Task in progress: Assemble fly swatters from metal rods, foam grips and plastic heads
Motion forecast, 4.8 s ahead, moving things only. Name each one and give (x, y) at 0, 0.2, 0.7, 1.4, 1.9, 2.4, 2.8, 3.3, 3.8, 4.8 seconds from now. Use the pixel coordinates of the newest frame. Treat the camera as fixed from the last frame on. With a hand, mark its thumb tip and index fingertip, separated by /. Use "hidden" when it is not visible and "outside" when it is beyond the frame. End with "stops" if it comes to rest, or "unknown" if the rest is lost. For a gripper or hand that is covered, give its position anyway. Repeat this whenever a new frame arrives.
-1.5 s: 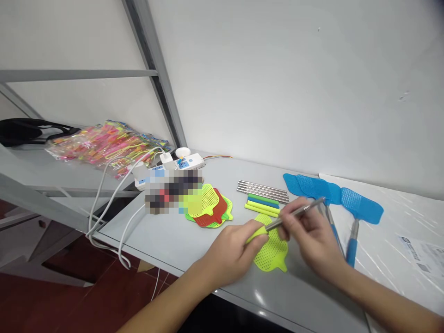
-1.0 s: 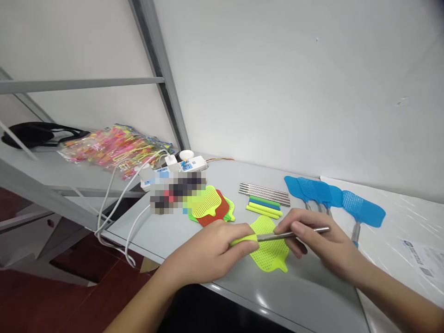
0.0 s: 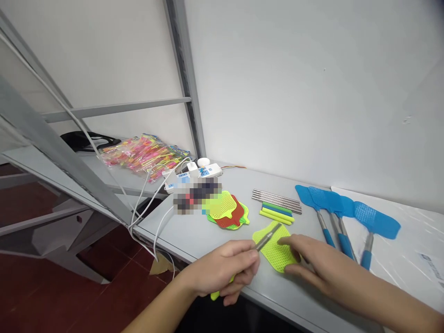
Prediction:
lime green foam grip: (223, 287) (227, 279) (259, 258) (255, 274) (252, 286) (254, 300) (256, 313) outside outside outside
telescopic metal rod: (268, 237) (248, 221) (275, 209) (299, 236) (298, 236) (300, 240) (300, 247) (322, 262) (320, 268) (332, 279)
lime green swatter head: (277, 248) (277, 245) (280, 259) (333, 206) (334, 205) (344, 205) (363, 218) (406, 231) (410, 241) (386, 240)
left hand: (260, 250)/(256, 270) (244, 232)/(244, 257) (273, 215)/(274, 239) (291, 244)/(301, 256) (292, 243)/(301, 261) (294, 248)/(301, 269) (296, 260)/(291, 270) (316, 272)/(324, 300) (318, 283)/(310, 294) (328, 283)/(325, 314)
right hand: (289, 265)/(282, 248) (287, 259)/(292, 243) (280, 257)/(294, 252) (329, 214)/(327, 226) (327, 213)/(325, 225) (335, 214)/(332, 230) (347, 223)/(345, 242) (380, 239)/(370, 249) (379, 248)/(367, 248) (366, 251)/(375, 280)

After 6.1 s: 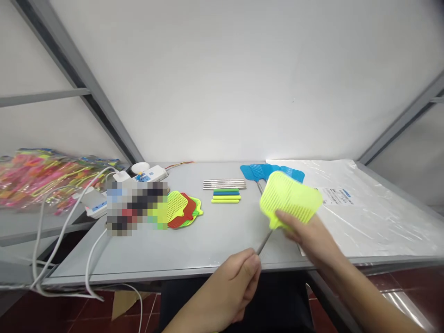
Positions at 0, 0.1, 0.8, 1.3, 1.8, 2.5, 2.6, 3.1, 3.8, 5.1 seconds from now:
lime green foam grip: hidden hidden hidden hidden hidden (190, 326) (217, 325) (206, 319) (221, 314) (282, 205)
telescopic metal rod: (264, 243) (276, 243) (323, 257) (360, 257) (371, 245) (375, 255) (369, 253) (313, 253) (252, 273) (282, 184)
lime green swatter head: (289, 200) (314, 186) outside outside outside outside outside (436, 179) (304, 211) (282, 169)
left hand: (258, 256)/(256, 285) (259, 267)/(255, 297) (248, 313)/outside (220, 328)/outside (235, 321)/outside (209, 311)/(207, 331) (220, 316)/outside (207, 311)/outside (218, 306)/outside unknown
right hand: (280, 209)/(278, 205) (299, 199)/(298, 198) (350, 219)/(332, 230) (403, 222)/(371, 230) (310, 264)/(297, 264) (361, 224)/(335, 233) (314, 248)/(285, 259) (346, 207)/(323, 207) (318, 220)/(306, 197) (281, 188)/(287, 200)

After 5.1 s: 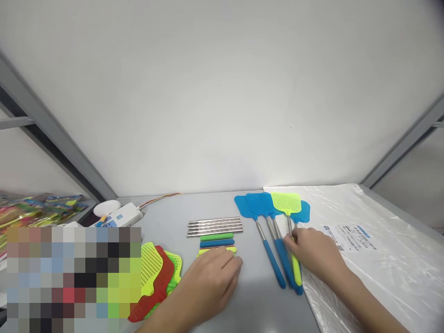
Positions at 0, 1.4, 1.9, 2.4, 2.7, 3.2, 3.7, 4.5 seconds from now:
telescopic metal rod: (290, 228) (289, 238) stops
lime green foam grip: (221, 249) (222, 255) (201, 259) (216, 302) (215, 304) (216, 297) (218, 311) outside
telescopic metal rod: hidden hidden (212, 203) (231, 247) (219, 276) (215, 268) (233, 290) outside
right hand: (288, 233)/(298, 252) (213, 226)/(219, 227) (217, 205)/(220, 208) (214, 232)/(222, 270) (198, 279)/(210, 330) (194, 277)/(201, 321) (208, 281)/outside unknown

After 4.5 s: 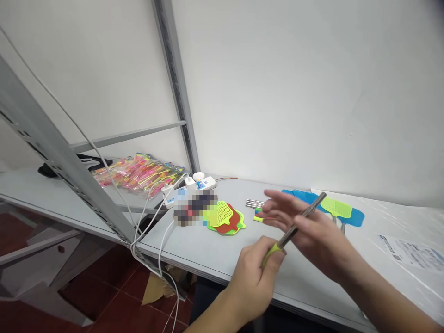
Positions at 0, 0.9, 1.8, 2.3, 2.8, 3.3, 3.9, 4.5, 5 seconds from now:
lime green foam grip: (271, 253) (248, 255) (191, 267) (207, 243) (251, 241) (265, 281) (267, 285) hidden hidden
telescopic metal rod: (302, 219) hidden (194, 228) (202, 211) (253, 213) (283, 260) (285, 266) (282, 261) (292, 251)
lime green swatter head: (219, 214) (219, 214) (216, 216) (213, 209) (283, 250) (332, 229) (330, 228) (321, 227) (326, 219)
left hand: (279, 251)/(283, 261) (252, 256)/(254, 269) (196, 237)/(201, 238) (212, 215)/(216, 215) (262, 230)/(264, 228) (284, 275)/(286, 284) (285, 279)/(290, 286) (283, 274)/(282, 288) (289, 258)/(288, 282)
right hand: (290, 214)/(274, 202) (261, 204)/(257, 225) (216, 228)/(217, 220) (227, 225)/(217, 222) (284, 232)/(273, 223) (343, 218)/(330, 208) (339, 220)/(327, 207) (320, 222)/(309, 216) (308, 227)/(290, 231)

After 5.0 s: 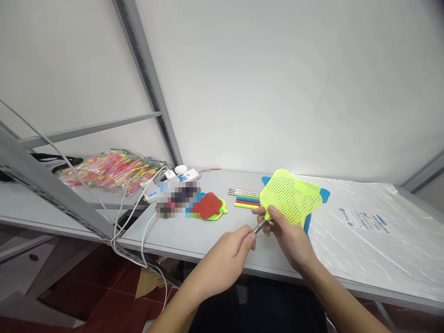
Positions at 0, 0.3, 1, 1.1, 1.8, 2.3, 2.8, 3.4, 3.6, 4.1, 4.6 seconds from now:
telescopic metal rod: (258, 228) (265, 228) (264, 242) (267, 243) (287, 237) (311, 220) (319, 211) (325, 213) (333, 215) (334, 208) (295, 217)
lime green swatter head: (287, 198) (289, 198) (287, 213) (288, 212) (336, 199) (401, 179) (439, 160) outside outside outside (380, 161)
left hand: (255, 234)/(255, 253) (261, 232)/(263, 250) (265, 240)/(269, 259) (266, 239)/(271, 259) (273, 248)/(269, 271) (261, 245)/(253, 262) (251, 245)/(246, 265) (237, 252)/(232, 272) (232, 254)/(224, 273) (244, 256)/(245, 274) (243, 252)/(246, 271)
right hand: (272, 207)/(258, 212) (273, 208)/(258, 213) (282, 217)/(272, 213) (278, 220)/(268, 221) (300, 214)/(288, 220) (298, 217)/(285, 226) (297, 213)/(283, 224) (300, 216)/(290, 224) (311, 215)/(300, 223) (273, 231)/(260, 239) (278, 217)/(258, 218)

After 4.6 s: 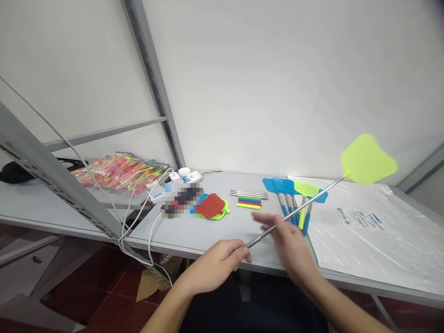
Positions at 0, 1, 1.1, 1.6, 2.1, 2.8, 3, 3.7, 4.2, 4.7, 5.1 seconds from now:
lime green foam grip: hidden hidden hidden (278, 200) (297, 191) (291, 195) (289, 191) (282, 202) (282, 202) hidden hidden
telescopic metal rod: (294, 212) (255, 231) (257, 228) (273, 178) (292, 187) (291, 195) (290, 192) (282, 187) (275, 182) hidden hidden
lime green swatter head: (368, 160) (282, 199) (284, 197) (271, 155) (289, 170) (289, 180) (288, 178) (286, 182) stops
lime green foam grip: (248, 206) (248, 206) (248, 206) (248, 206) (248, 206) (248, 206) (248, 206) (249, 208) (249, 220) (251, 216) (254, 223)
telescopic metal rod: hidden hidden hidden hidden hidden hidden hidden (244, 188) (269, 158) (279, 184) (276, 178)
left hand: (247, 245)/(250, 263) (248, 238)/(254, 257) (250, 237)/(254, 256) (276, 183)/(280, 193) (290, 183)/(295, 191) (268, 200)/(271, 203) (262, 201)/(266, 204) (236, 209)/(238, 204) (239, 217)/(238, 212) (251, 209)/(251, 208) (259, 214)/(259, 213)
right hand: (279, 213)/(260, 214) (289, 194)/(287, 182) (290, 195)/(287, 182) (279, 208)/(280, 197) (295, 203)/(293, 199) (292, 208)/(291, 208) (286, 198)/(286, 200) (244, 188)/(245, 189) (267, 159)/(270, 157) (283, 176)/(283, 175) (276, 173)/(275, 173)

